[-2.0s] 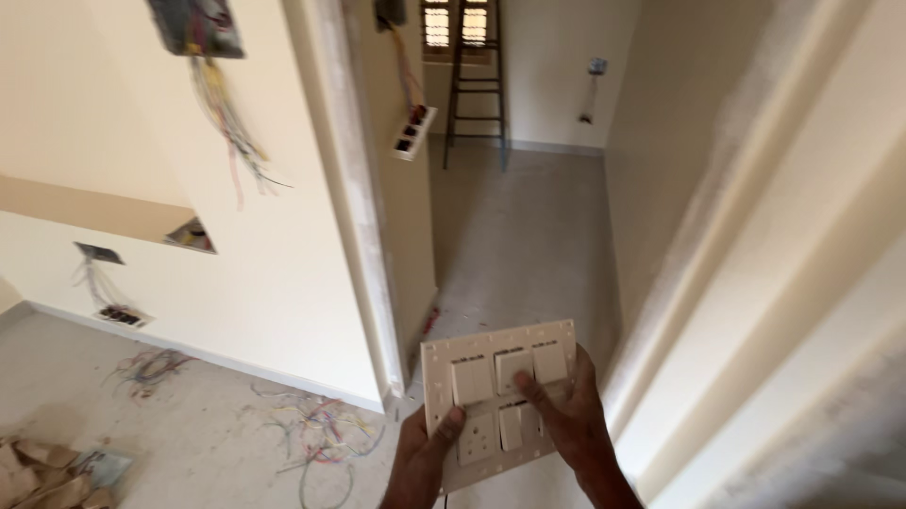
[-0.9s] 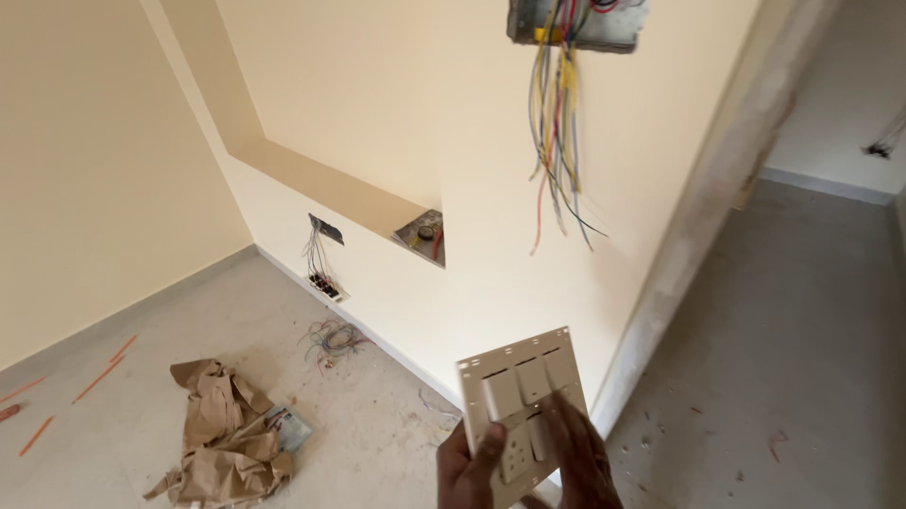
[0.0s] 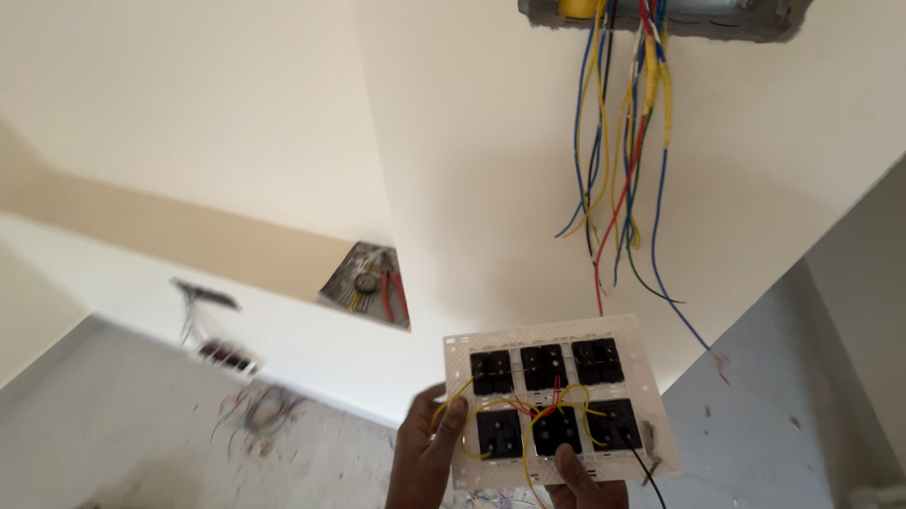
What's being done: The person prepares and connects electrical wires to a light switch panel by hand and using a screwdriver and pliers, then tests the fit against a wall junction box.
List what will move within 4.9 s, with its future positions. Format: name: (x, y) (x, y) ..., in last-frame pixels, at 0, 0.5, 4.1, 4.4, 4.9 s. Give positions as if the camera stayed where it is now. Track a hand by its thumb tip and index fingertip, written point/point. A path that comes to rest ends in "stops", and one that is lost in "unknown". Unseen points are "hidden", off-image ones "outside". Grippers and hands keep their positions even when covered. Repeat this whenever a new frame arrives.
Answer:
white switch panel: (555, 402) (528, 368) hidden hidden hidden
long black wire: (596, 148) (596, 148) (600, 109) (616, 101) (605, 134)
left hand: (460, 401)/(460, 388) (449, 341)/(472, 334) unknown
right hand: (567, 447)/(577, 419) (601, 448)/(614, 401) (570, 142)/(581, 156) (591, 152)/(589, 163) (584, 205)/(578, 205)

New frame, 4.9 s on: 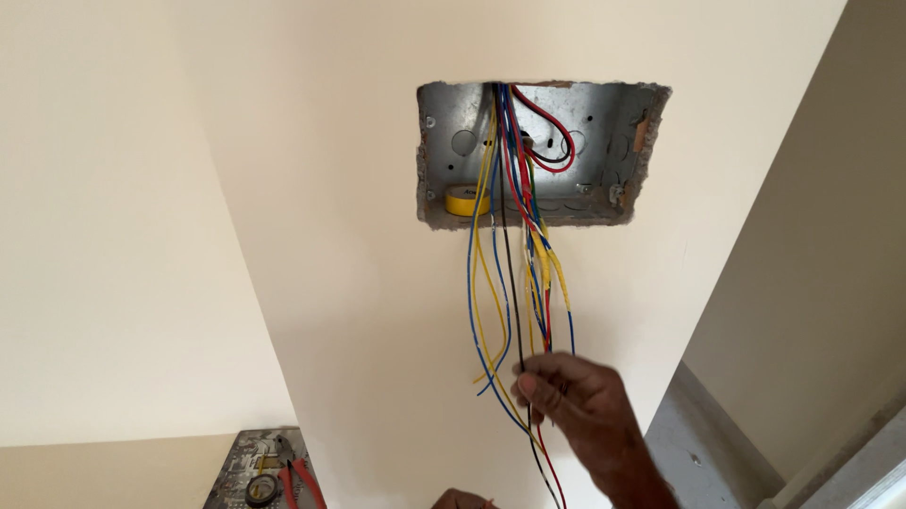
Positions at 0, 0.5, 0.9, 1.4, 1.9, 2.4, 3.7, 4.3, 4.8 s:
long black wire: (515, 297) (491, 297) (472, 305) (448, 293) (455, 297) (453, 292) (455, 287) (465, 317) (483, 365)
right hand: (529, 379)/(516, 373) (502, 476)/(506, 442) outside/(487, 507) outside outside outside/(503, 496) outside/(511, 492) outside outside

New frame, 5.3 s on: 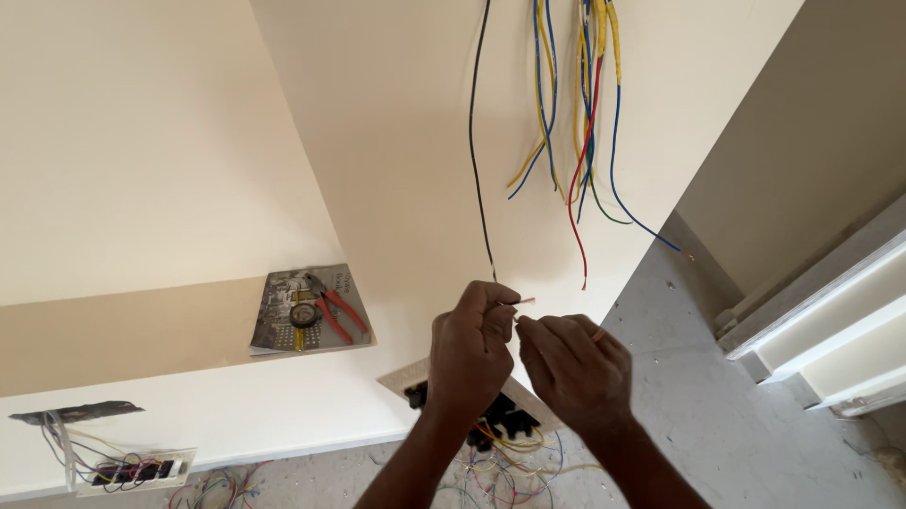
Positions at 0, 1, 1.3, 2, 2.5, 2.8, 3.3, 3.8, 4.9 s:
white switch panel: (488, 410) (511, 408) (508, 410) (503, 395) (530, 416) (515, 408) (528, 412) (506, 405) (508, 401)
long black wire: (473, 120) (527, 123) (540, 139) (550, 140) (541, 141) (550, 142) (544, 144) stops
left hand: (501, 303)/(507, 303) (533, 339)/(539, 334) (532, 343)/(553, 327) (543, 330)/(550, 334) (530, 338)/(545, 342) (537, 331)/(551, 340) (531, 330)/(547, 334) (520, 329)/(540, 334) (519, 328)/(540, 330)
right hand: (523, 331)/(525, 321) (563, 349)/(567, 334) (564, 347)/(567, 356) (569, 361)/(576, 336) (567, 359)/(561, 348) (580, 361)/(582, 345) (565, 359)/(581, 327) (572, 349)/(565, 339) (560, 349)/(576, 325)

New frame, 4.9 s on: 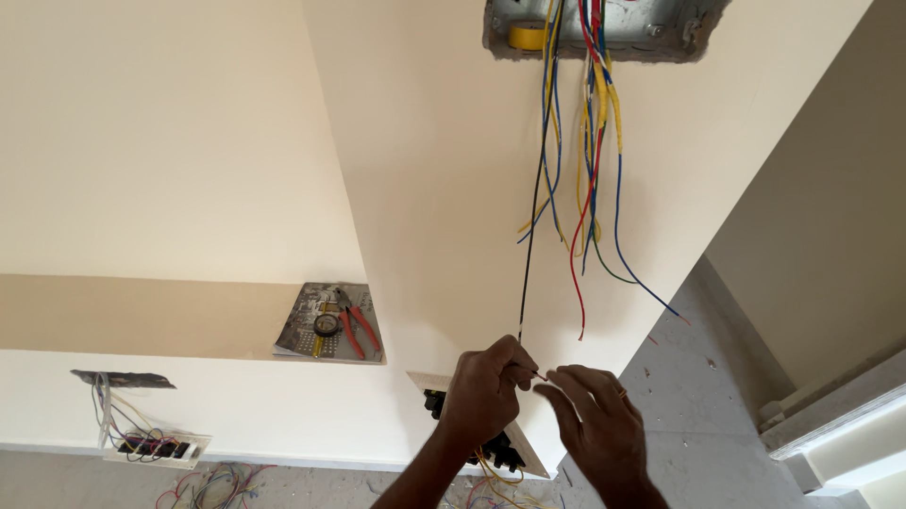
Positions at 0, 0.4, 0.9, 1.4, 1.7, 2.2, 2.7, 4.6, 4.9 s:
white switch panel: (484, 433) (490, 440) (483, 434) (494, 434) (490, 454) (433, 421) (468, 383) hidden (458, 396)
long black wire: (537, 191) (541, 187) (539, 181) (515, 175) (560, 153) stops
yellow screwdriver: (320, 341) (320, 341) (320, 341) (320, 341) (320, 341) (320, 341) hidden (351, 351) (290, 345)
left hand: (507, 364)/(525, 369) (513, 366)/(528, 371) (519, 362)/(529, 370) (515, 348)/(524, 352) (473, 369)/(429, 328) (398, 394)/(416, 401) (427, 394)/(431, 393) unknown
right hand: (540, 390)/(558, 369) (545, 382)/(547, 402) (547, 377)/(551, 377) (505, 430)/(513, 412) (517, 404)/(520, 430) (444, 338)/(456, 326) (324, 350)/(324, 345) (331, 348)/(330, 341) (274, 346)/(281, 343)

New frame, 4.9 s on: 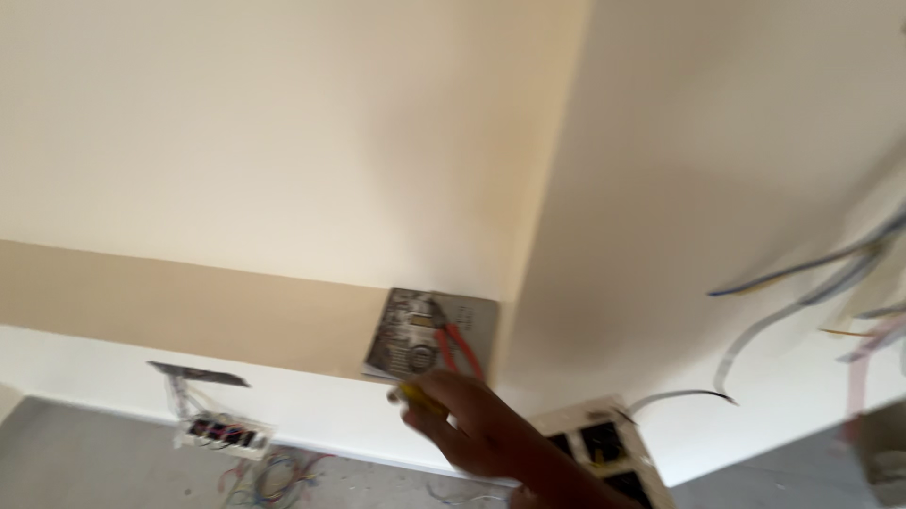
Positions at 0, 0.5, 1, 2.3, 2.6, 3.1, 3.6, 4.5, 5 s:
white switch panel: (597, 460) (634, 507) outside outside (632, 507) (622, 498) (628, 497) (632, 456) (625, 431)
yellow screwdriver: (416, 397) outside outside outside outside outside outside outside (814, 477)
left hand: (544, 450)/(551, 445) (600, 500)/(596, 455) outside/(659, 479) outside/(631, 486) outside/(632, 503) outside/(625, 496) outside/(629, 496) (667, 496)/(640, 453) (663, 467)/(630, 426)
right hand: (415, 418)/(416, 405) outside/(898, 495) outside outside outside outside outside (817, 505)/(817, 494) (802, 466)/(811, 455)

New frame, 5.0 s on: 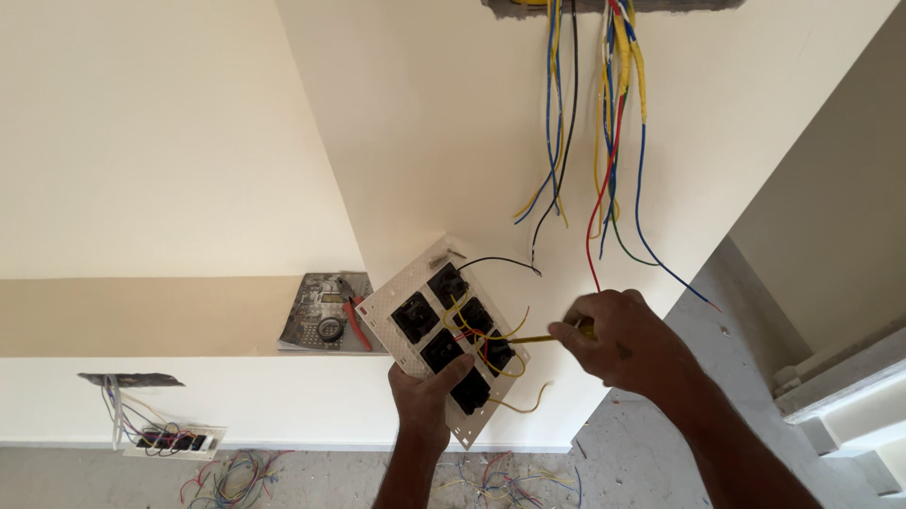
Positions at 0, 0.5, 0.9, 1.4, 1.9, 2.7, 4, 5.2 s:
white switch panel: (443, 339) (440, 343) (413, 354) (389, 355) (387, 358) (392, 359) (404, 364) (381, 325)
long black wire: (572, 120) (572, 120) (572, 120) (550, 106) (601, 132) (577, 107) (520, 128) (549, 115)
yellow screwdriver: (546, 338) (578, 356) (537, 270) (493, 258) (484, 262) (483, 270) (496, 294) (530, 326)
left hand: (469, 361)/(451, 336) (465, 368)/(448, 344) (438, 375)/(414, 348) (411, 378)/(390, 347) (392, 386)/(381, 348) (380, 389)/(374, 345) (406, 395)/(398, 353) (410, 353)/(384, 325)
right hand: (544, 333)/(564, 330) (584, 359)/(579, 334) (518, 303)/(529, 275) (471, 289)/(487, 268) (463, 291)/(465, 291) (457, 317)/(461, 322) (485, 350)/(491, 344) (531, 341)/(536, 321)

